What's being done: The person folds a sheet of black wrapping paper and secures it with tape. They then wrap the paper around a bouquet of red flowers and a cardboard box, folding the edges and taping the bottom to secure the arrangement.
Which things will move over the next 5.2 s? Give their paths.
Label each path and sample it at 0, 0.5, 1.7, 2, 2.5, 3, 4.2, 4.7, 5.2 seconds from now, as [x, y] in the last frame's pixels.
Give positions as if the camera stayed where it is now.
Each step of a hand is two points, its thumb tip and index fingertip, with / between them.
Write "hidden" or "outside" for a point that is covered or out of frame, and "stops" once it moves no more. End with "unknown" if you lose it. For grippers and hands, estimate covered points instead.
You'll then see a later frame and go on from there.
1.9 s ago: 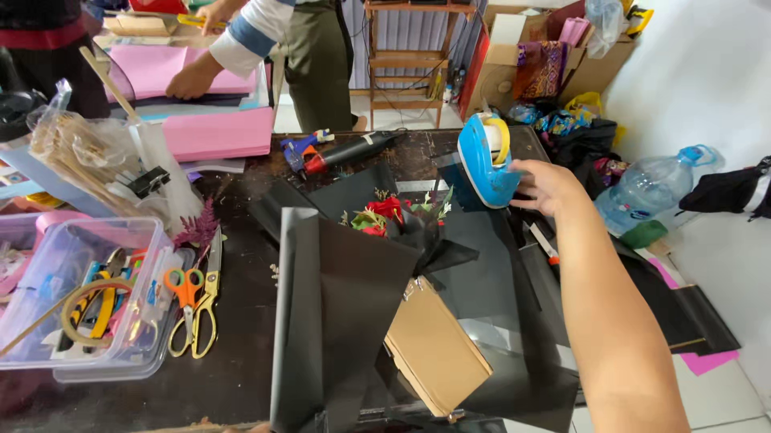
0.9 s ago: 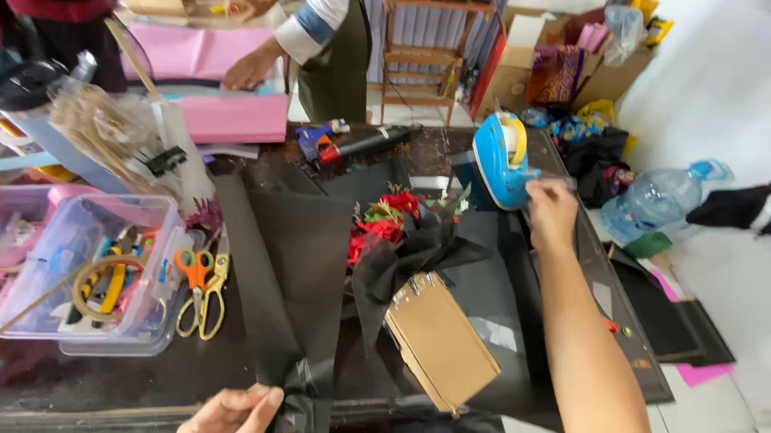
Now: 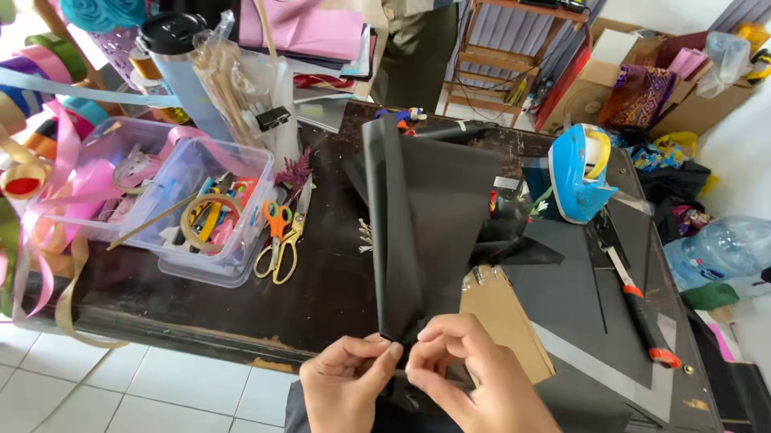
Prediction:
folded black wrapping paper sheet: [422, 229] [409, 235] [453, 235] [447, 246] [451, 243] [430, 253] [388, 273] [349, 281] [297, 320]
left hand: [398, 354]/[389, 356] [393, 361]/[381, 367] [395, 363]/[393, 353] [394, 352]/[389, 349] [388, 345]/[392, 343] [384, 354]/[395, 358] [384, 380]/[366, 377] [358, 362]/[345, 346] [243, 307]/[232, 309]
right hand: [417, 378]/[426, 349] [403, 366]/[428, 372] [406, 358]/[435, 385] [406, 345]/[409, 359] [404, 345]/[398, 347] [399, 356]/[402, 371] [375, 385]/[381, 362] [363, 396]/[368, 367] [369, 406]/[375, 394]

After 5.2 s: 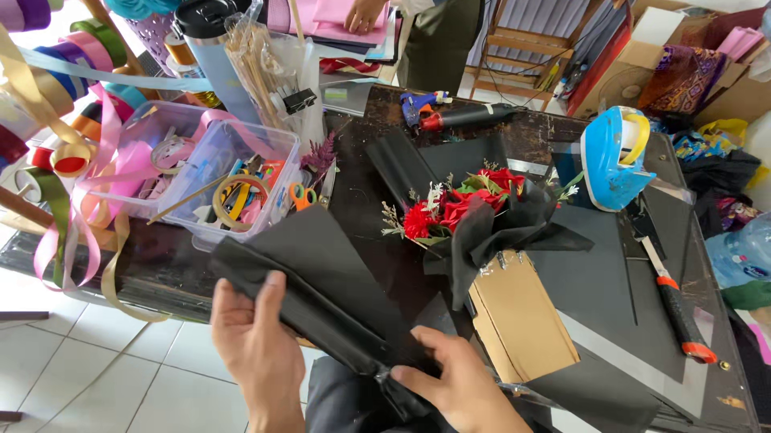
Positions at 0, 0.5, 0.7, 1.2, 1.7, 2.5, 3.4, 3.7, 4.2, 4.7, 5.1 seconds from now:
folded black wrapping paper sheet: [323, 295] [343, 326] [356, 334] [330, 274] [361, 249] [419, 265] [534, 257] [547, 232] [559, 236] [541, 234] [516, 240]
red flower bouquet on cardboard box: [500, 253] [500, 253] [500, 253] [500, 253] [500, 241] [462, 231] [463, 233] [470, 222] [480, 227] [474, 224] [457, 227]
left hand: [273, 281]/[263, 282] [264, 300]/[264, 297] [282, 303]/[264, 296] [377, 332]/[373, 321] [382, 293]/[356, 271] [428, 300]/[431, 283] [499, 337]/[492, 286] [504, 304]/[485, 287] [501, 293]/[489, 298] [478, 295]/[473, 292] [440, 294]/[436, 299]
right hand: [391, 380]/[397, 370] [428, 397]/[431, 389] [434, 406]/[426, 387] [430, 359]/[443, 350] [501, 323]/[525, 278] [489, 327]/[485, 288] [510, 326]/[514, 325] [517, 299]/[524, 299] [512, 306]/[520, 314] [494, 302]/[493, 307] [472, 313]/[471, 317]

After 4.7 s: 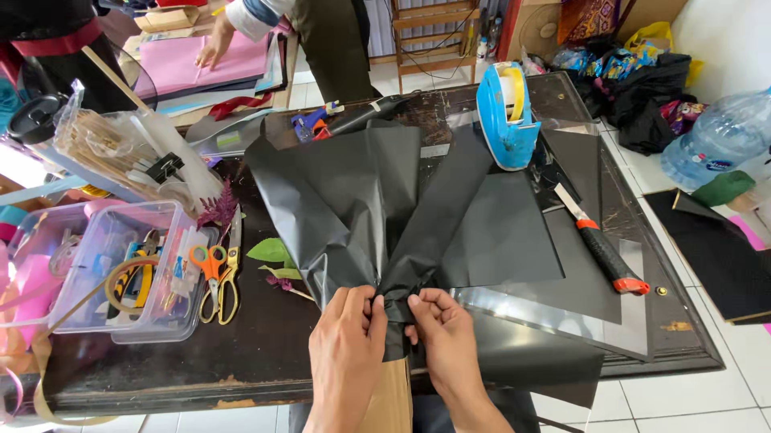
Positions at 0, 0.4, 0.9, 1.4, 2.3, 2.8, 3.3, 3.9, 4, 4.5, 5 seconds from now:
folded black wrapping paper sheet: [434, 223] [411, 237] [390, 245] [320, 238] [349, 251] [328, 227] [318, 225] [350, 228] [355, 229] [353, 231] [358, 227]
red flower bouquet on cardboard box: [349, 241] [332, 249] [274, 253] stops
left hand: [380, 307]/[377, 305] [343, 319]/[342, 324] [362, 325]/[328, 337] [380, 338]/[372, 340] [384, 342]/[377, 338] [386, 342]/[372, 342] [383, 344]/[373, 342] [395, 344]/[382, 359] [395, 344]/[381, 361] [399, 361]/[379, 370] [398, 350]/[380, 358]
right hand: [413, 303]/[416, 307] [390, 323]/[392, 326] [390, 335]/[392, 335] [389, 347]/[393, 347] [398, 343]/[401, 344] [398, 342]/[404, 337] [393, 352]/[392, 347] [408, 338]/[405, 344] [404, 339]/[401, 348] [409, 357]/[411, 361] [401, 364]/[393, 361]

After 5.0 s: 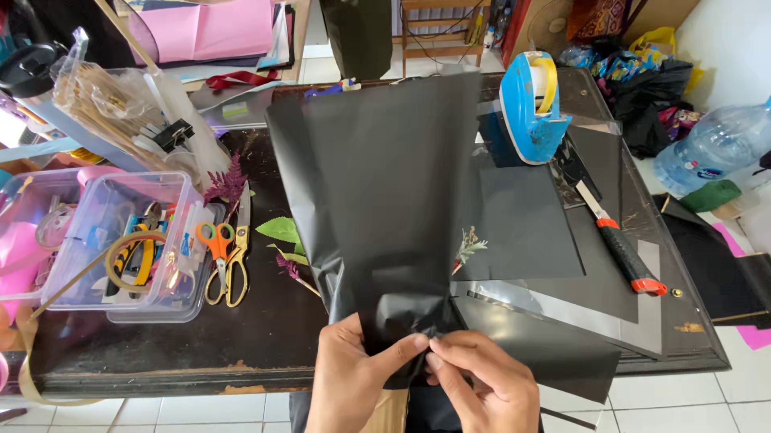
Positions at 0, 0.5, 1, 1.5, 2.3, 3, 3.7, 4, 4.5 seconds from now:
folded black wrapping paper sheet: [392, 216] [440, 229] [474, 225] [446, 234] [382, 207] [396, 214] [396, 209] [381, 212] [408, 223]
left hand: [428, 345]/[410, 353] [439, 360]/[415, 352] [437, 361]/[410, 372] [439, 375]/[413, 372] [413, 328]/[381, 350] [421, 329]/[390, 350] [420, 329]/[378, 353] [411, 324]/[396, 337] [430, 344]/[387, 363]
right hand: [437, 361]/[429, 358] [440, 357]/[434, 352] [447, 362]/[447, 364] [434, 367]/[452, 342] [572, 116]/[574, 126] [567, 115]/[568, 125] [585, 141]/[583, 151] [557, 203]/[550, 213] [447, 357]/[480, 357]

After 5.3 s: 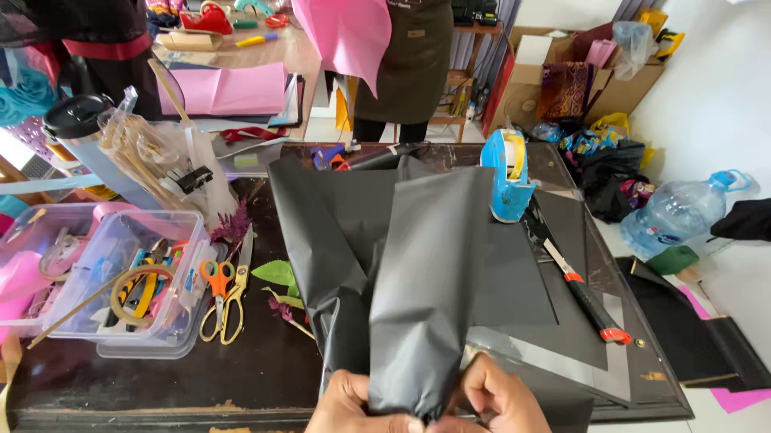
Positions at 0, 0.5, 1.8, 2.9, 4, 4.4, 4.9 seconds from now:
folded black wrapping paper sheet: [424, 289] [413, 286] [370, 263] [474, 260] [434, 300] [425, 292] [408, 289]
red flower bouquet on cardboard box: [337, 277] [337, 277] [337, 277] [337, 277] [359, 295] [355, 295] [342, 309]
right hand: [428, 429]/[483, 410] [427, 420]/[481, 407] [423, 388]/[420, 385] [435, 370]/[428, 344] [399, 387]/[402, 396] [388, 381]/[390, 386] [378, 375]/[382, 390]

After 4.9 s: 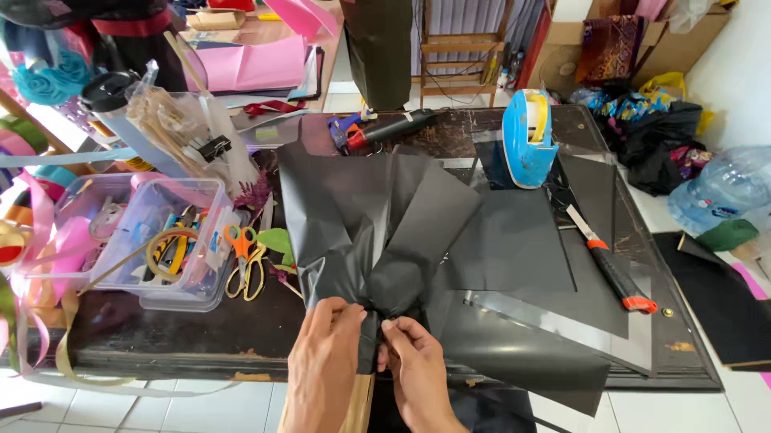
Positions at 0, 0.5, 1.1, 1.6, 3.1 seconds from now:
red flower bouquet on cardboard box: [343, 259] [347, 248] [344, 230] stops
left hand: [360, 327]/[360, 316] [374, 333]/[357, 305] [375, 311]/[351, 288] [375, 310]/[348, 287] [370, 316]/[350, 292]
right hand: [387, 328]/[390, 341] [383, 321]/[391, 333] [379, 305]/[380, 315] stops

